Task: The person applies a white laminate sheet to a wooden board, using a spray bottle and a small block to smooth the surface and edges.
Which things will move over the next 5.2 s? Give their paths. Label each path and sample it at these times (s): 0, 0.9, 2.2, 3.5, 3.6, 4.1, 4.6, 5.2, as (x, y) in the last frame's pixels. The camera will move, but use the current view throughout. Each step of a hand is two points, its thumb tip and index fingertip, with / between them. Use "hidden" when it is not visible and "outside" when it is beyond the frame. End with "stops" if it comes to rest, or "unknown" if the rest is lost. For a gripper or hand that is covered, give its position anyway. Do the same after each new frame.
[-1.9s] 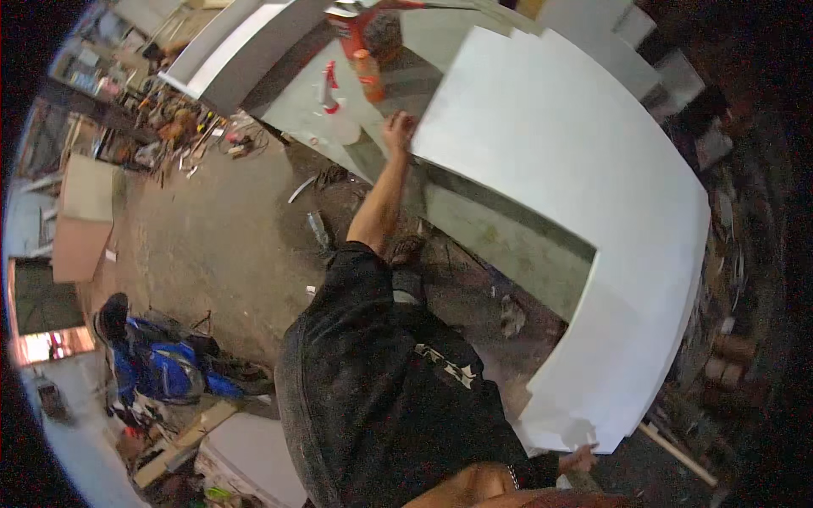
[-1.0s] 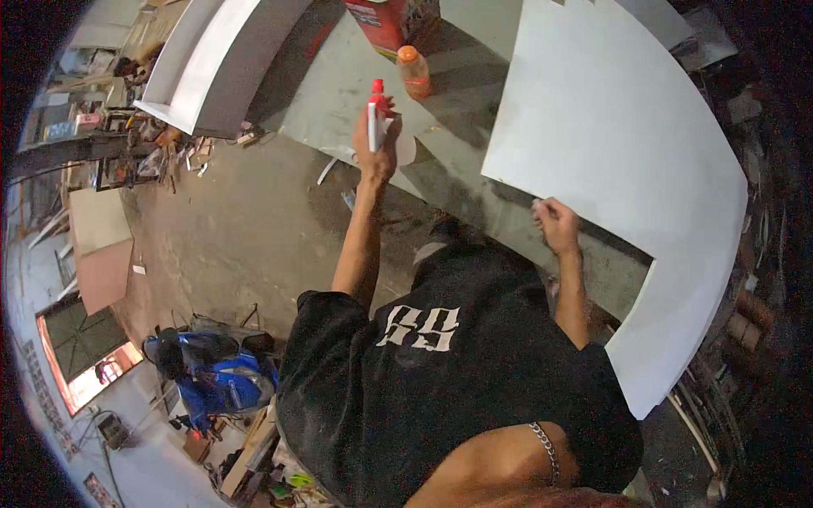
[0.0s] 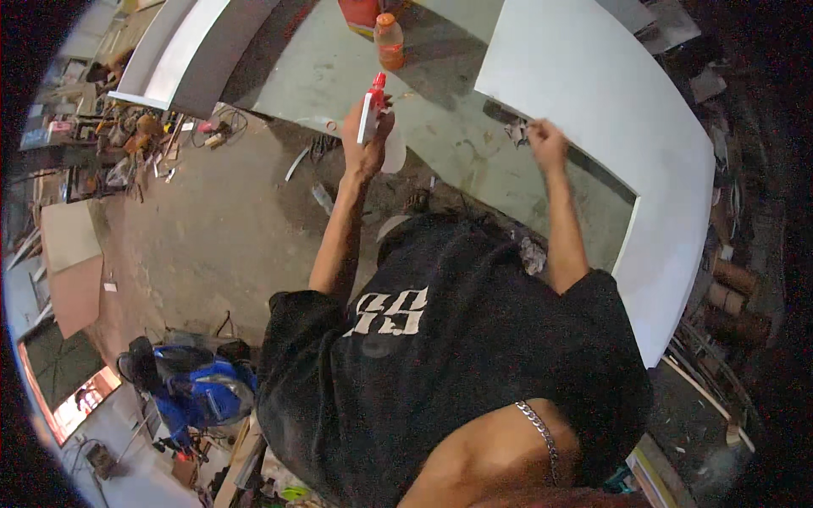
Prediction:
white spray bottle with red trigger: (382, 131) (498, 137) (613, 280) (446, 100) (393, 83) (374, 100) (382, 100) (382, 100)
small grey folded sandpaper piece: (517, 132) (625, 273) (595, 367) (633, 190) (613, 174) (583, 140) (541, 130) (543, 123)
left hand: (389, 117)/(383, 99) (528, 119)/(507, 121) (626, 286)/(604, 271) (400, 77)/(413, 71) (357, 77)/(367, 68) (366, 119)/(345, 116) (451, 84)/(444, 88) (458, 75)/(459, 99)
right hand: (525, 126)/(526, 121) (625, 283)/(625, 283) (592, 377)/(592, 378) (632, 189)/(634, 187) (611, 170)/(614, 166) (565, 146)/(564, 133) (541, 146)/(532, 134) (544, 149)/(534, 134)

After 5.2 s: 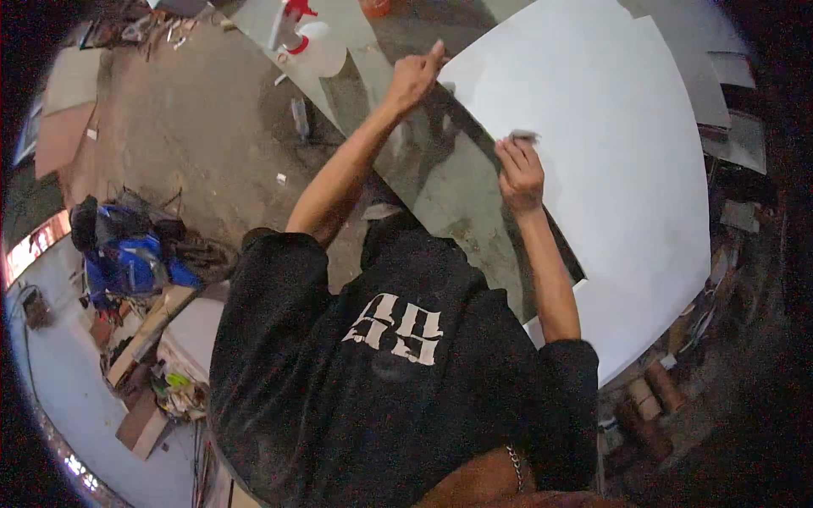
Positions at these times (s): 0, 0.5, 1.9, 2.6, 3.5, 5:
small grey folded sandpaper piece: (521, 138) (518, 172) (503, 158) (499, 136) (493, 146) (509, 164)
left hand: (439, 44)/(437, 70) (424, 54)/(412, 52) (427, 60)/(413, 51) (430, 58)/(412, 51) (427, 55)/(410, 50) (424, 56)/(409, 49)
right hand: (508, 166)/(502, 145) (525, 180)/(521, 161) (507, 155)/(495, 132) (505, 124)/(516, 97) (496, 139)/(494, 107) (515, 156)/(521, 122)

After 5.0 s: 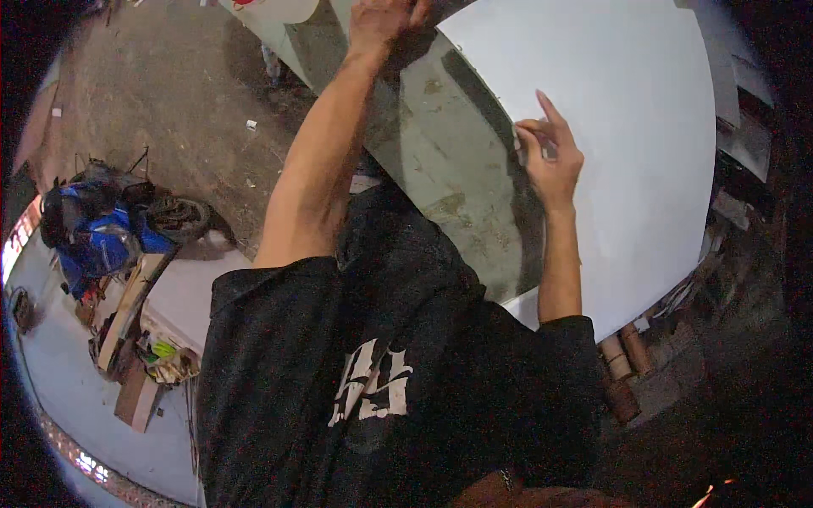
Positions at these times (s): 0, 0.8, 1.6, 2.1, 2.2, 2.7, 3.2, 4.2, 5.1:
small grey folded sandpaper piece: (520, 140) (507, 118) (503, 117) (493, 98) (491, 94) hidden hidden (507, 113) (510, 128)
right hand: (527, 130)/(542, 94) (516, 133)/(512, 119) (514, 133)/(505, 113) (510, 129)/(499, 110) (505, 119)/(494, 100) (514, 135)/(503, 114) (504, 121)/(493, 100) (515, 106)/(520, 105) (520, 116)/(523, 115)

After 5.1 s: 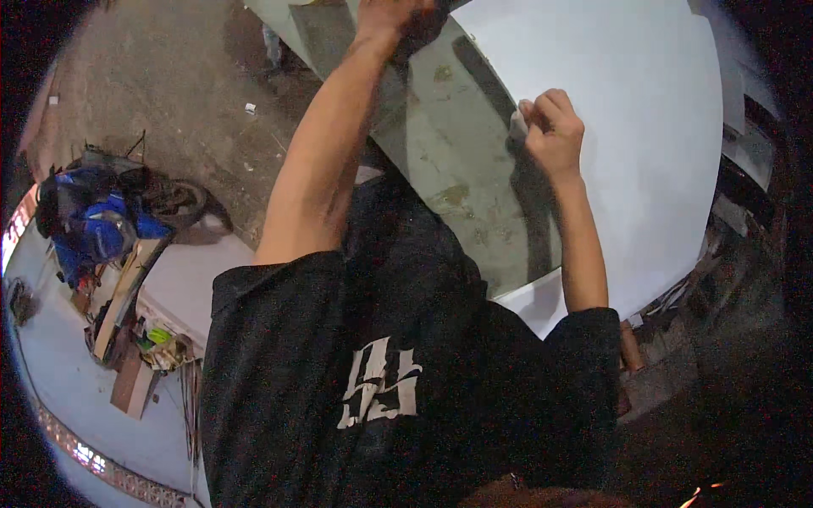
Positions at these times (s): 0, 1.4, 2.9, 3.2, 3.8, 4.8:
small grey folded sandpaper piece: (518, 122) hidden (478, 50) (477, 56) hidden hidden
right hand: (530, 110)/(533, 109) (515, 93)/(518, 91) (491, 57)/(503, 62) (488, 52)/(499, 58) (491, 55)/(502, 59) (482, 51)/(484, 44)

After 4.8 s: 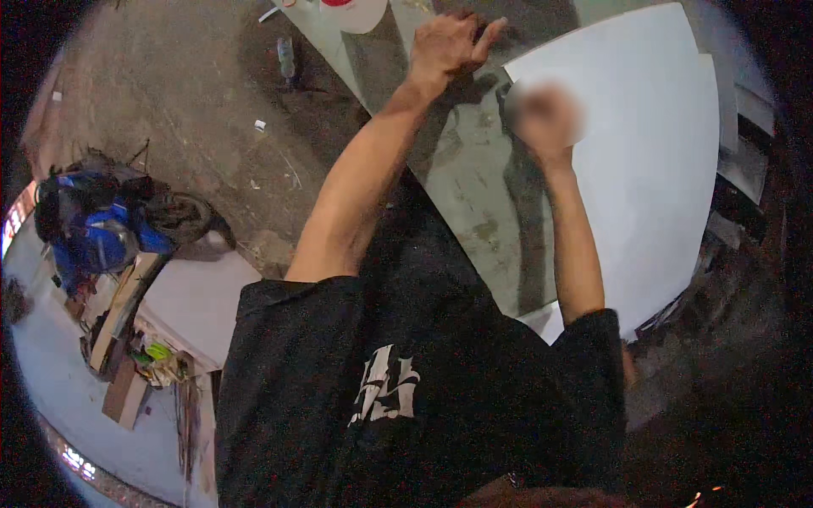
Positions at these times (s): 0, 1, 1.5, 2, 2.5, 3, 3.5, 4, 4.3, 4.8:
small grey folded sandpaper piece: hidden (543, 120) (479, 111) (554, 119) (557, 133) (553, 130) (545, 107) (532, 104) (529, 96) (528, 103)
left hand: (502, 28)/(479, 34) (504, 45)/(479, 45) (507, 37)/(478, 33) (507, 41)/(477, 33) (514, 41)/(483, 36) (517, 44)/(486, 37) (514, 43)/(483, 36) (510, 42)/(483, 40) (509, 41)/(481, 39) (511, 35)/(485, 38)
right hand: (524, 98)/(527, 92) (566, 127)/(570, 117) (496, 129)/(492, 110) (563, 121)/(561, 110) (557, 128)/(563, 121) (547, 118)/(552, 115) (538, 100)/(544, 96) (534, 96)/(546, 101) (530, 90)/(541, 95) (532, 107)/(537, 102)

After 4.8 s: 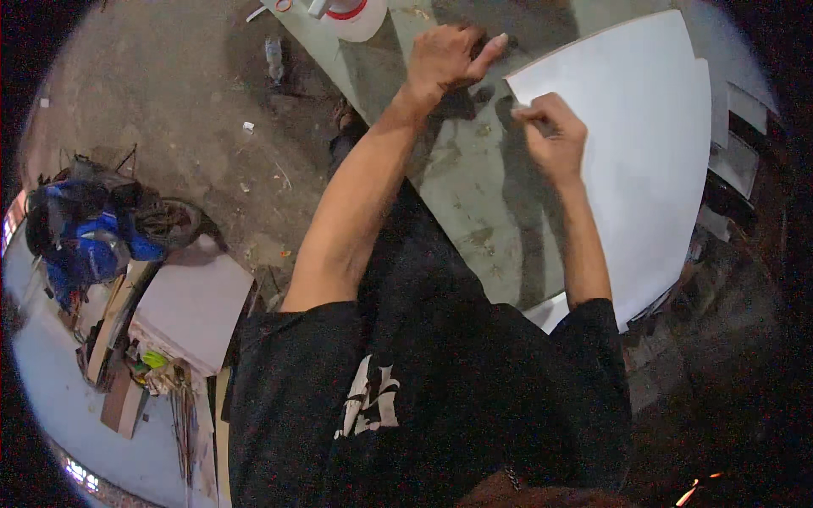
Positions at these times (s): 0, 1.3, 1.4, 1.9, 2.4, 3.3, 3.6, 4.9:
small grey folded sandpaper piece: (521, 114) (528, 115) (527, 111) (522, 102) (528, 113) (512, 84) (567, 111) (481, 114)
left hand: (505, 45)/(477, 46) (502, 44)/(479, 39) (507, 46)/(481, 42) (504, 45)/(469, 50) (509, 51)/(477, 45) (509, 48)/(477, 43) (502, 44)/(480, 42) (477, 61)/(477, 44)
right hand: (525, 118)/(530, 113) (531, 107)/(543, 113) (529, 106)/(541, 108) (528, 100)/(540, 105) (531, 110)/(540, 110) (514, 87)/(519, 84) (566, 96)/(570, 98) (490, 131)/(495, 130)

